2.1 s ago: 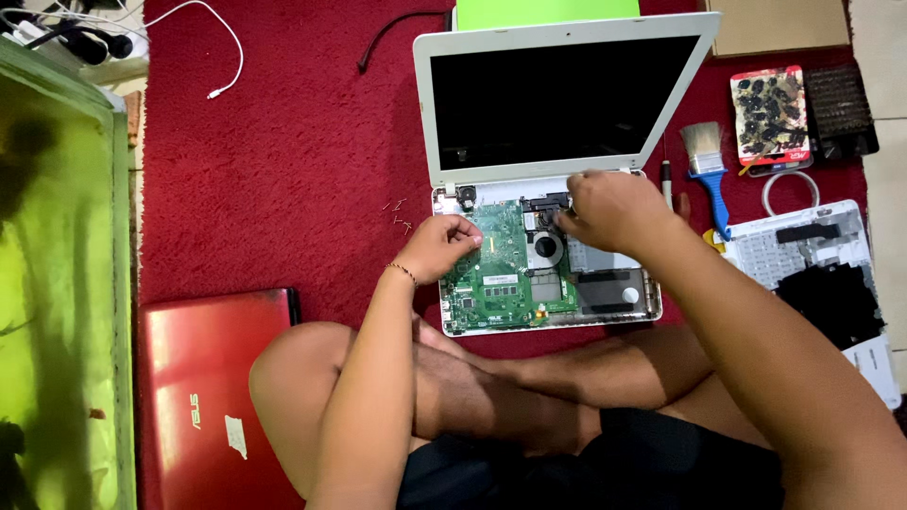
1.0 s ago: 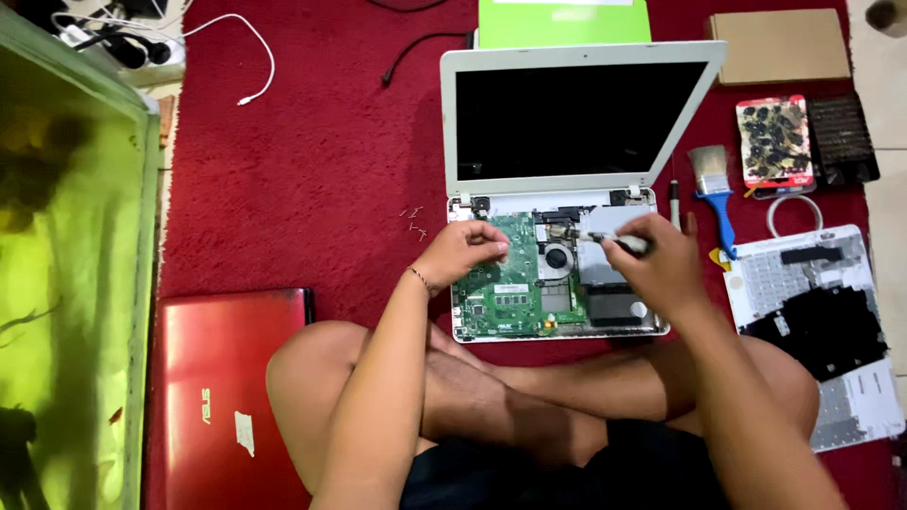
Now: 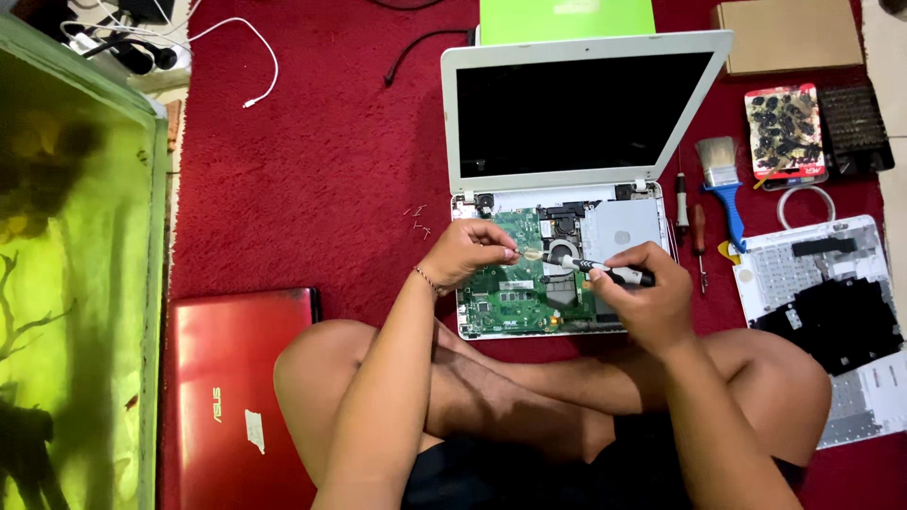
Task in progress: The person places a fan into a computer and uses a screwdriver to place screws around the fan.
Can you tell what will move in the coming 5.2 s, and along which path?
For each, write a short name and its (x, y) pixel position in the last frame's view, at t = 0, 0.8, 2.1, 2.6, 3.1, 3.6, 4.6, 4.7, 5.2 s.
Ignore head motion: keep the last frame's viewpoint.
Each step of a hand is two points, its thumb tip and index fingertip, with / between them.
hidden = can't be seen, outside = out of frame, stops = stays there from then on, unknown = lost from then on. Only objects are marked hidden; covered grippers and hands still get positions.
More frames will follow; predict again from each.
black and silver screwdriver: (607, 269) (596, 277) hidden hidden hidden hidden hidden hidden (657, 242)
left hand: (513, 255)/(516, 240) (520, 301)/(532, 285) (562, 276)/(560, 209) (574, 283)/(560, 203) (575, 284)/(534, 192) (554, 278)/(546, 198) (479, 263)/(478, 245) (473, 248)/(468, 227) (471, 243)/(466, 226)
right hand: (597, 272)/(616, 261) (588, 283)/(599, 274) (552, 271)/(569, 257) (578, 266)/(585, 260) (564, 261)/(578, 255) (553, 266)/(572, 250) (572, 280)/(580, 269) (572, 281)/(585, 272) (672, 256)/(671, 255)

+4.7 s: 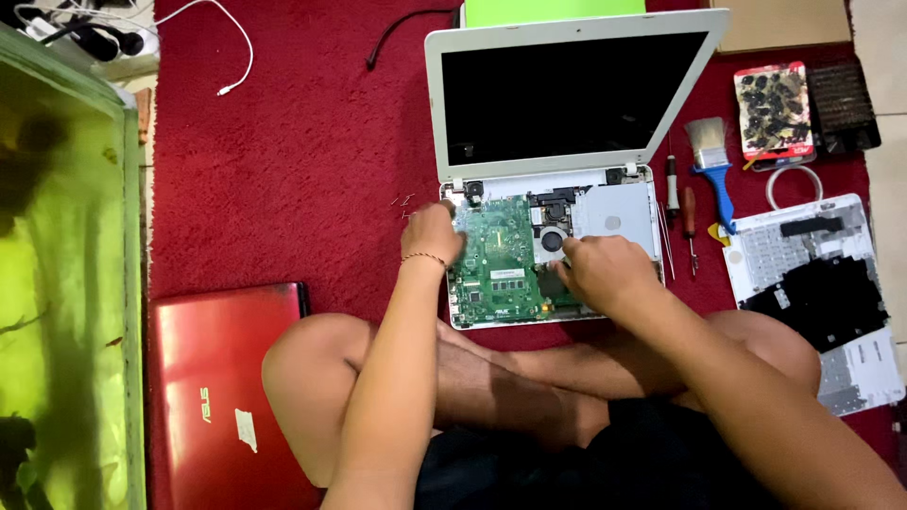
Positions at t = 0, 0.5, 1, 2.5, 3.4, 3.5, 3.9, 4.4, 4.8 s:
black and silver screwdriver: hidden (645, 225) (614, 230) (622, 237) (622, 237) (622, 237) (622, 237) (622, 237) (612, 234)
left hand: (460, 236)/(454, 214) (458, 230)/(452, 213) (456, 227)/(454, 211) (457, 214)/(469, 208) (468, 215)/(470, 211) (469, 215)/(470, 212) (470, 219)/(471, 215) (473, 236)/(476, 220) (468, 275)/(464, 244)
right hand: (560, 266)/(573, 257) (659, 238)/(659, 237) (610, 250)/(624, 232) (479, 211)/(487, 208) (484, 219)/(485, 215) (484, 219)/(483, 213) (483, 219)/(481, 215) (508, 242)/(497, 220) (608, 247)/(611, 224)

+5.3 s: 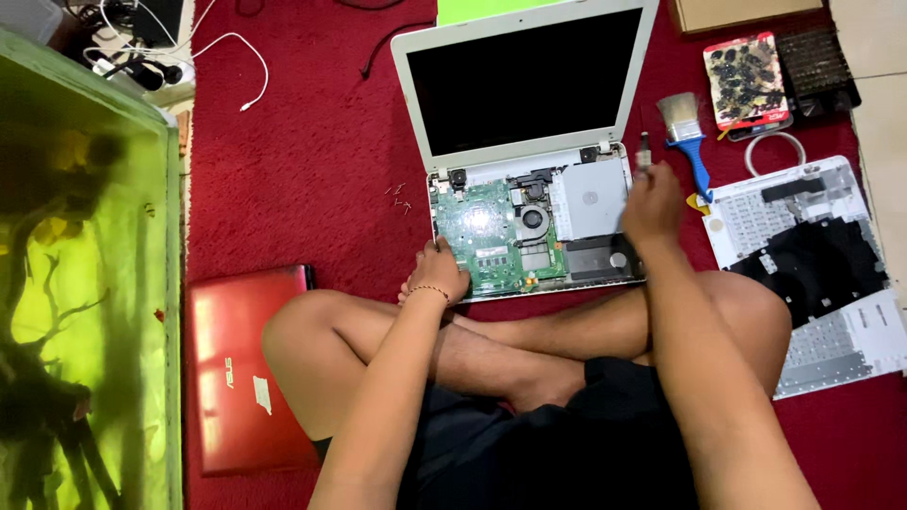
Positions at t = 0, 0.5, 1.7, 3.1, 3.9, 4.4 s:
black and silver screwdriver: (645, 159) hidden hidden (617, 203) stops
left hand: (465, 271)/(439, 241) (436, 237)/(434, 224) (460, 232)/(451, 213) (487, 205)/(495, 181) stops
right hand: (641, 174)/(646, 173) (639, 202)/(647, 205) (649, 200)/(656, 197) (517, 177)/(517, 175) stops

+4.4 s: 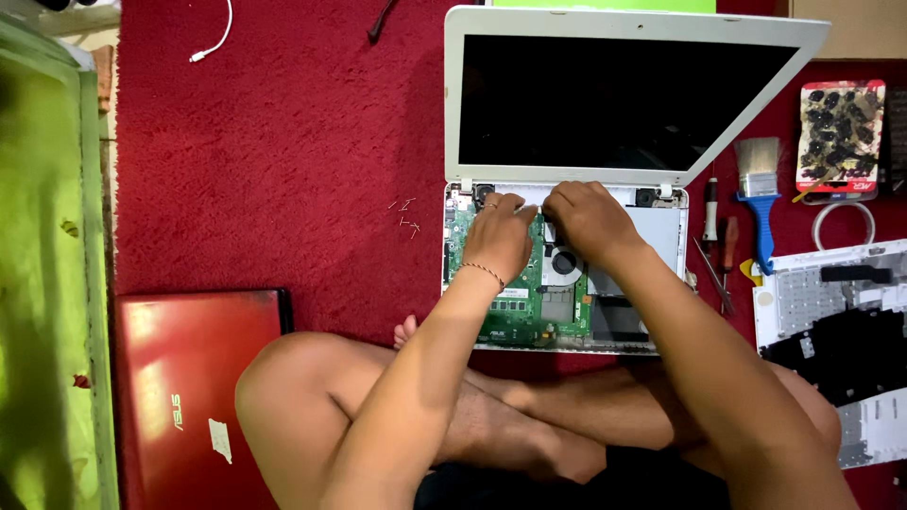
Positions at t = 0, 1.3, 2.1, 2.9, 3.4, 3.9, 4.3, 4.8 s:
left hand: (521, 236)/(532, 215) (522, 233)/(533, 233) stops
right hand: (553, 215)/(556, 212) (550, 243)/(550, 237) (543, 244)/(547, 236) stops

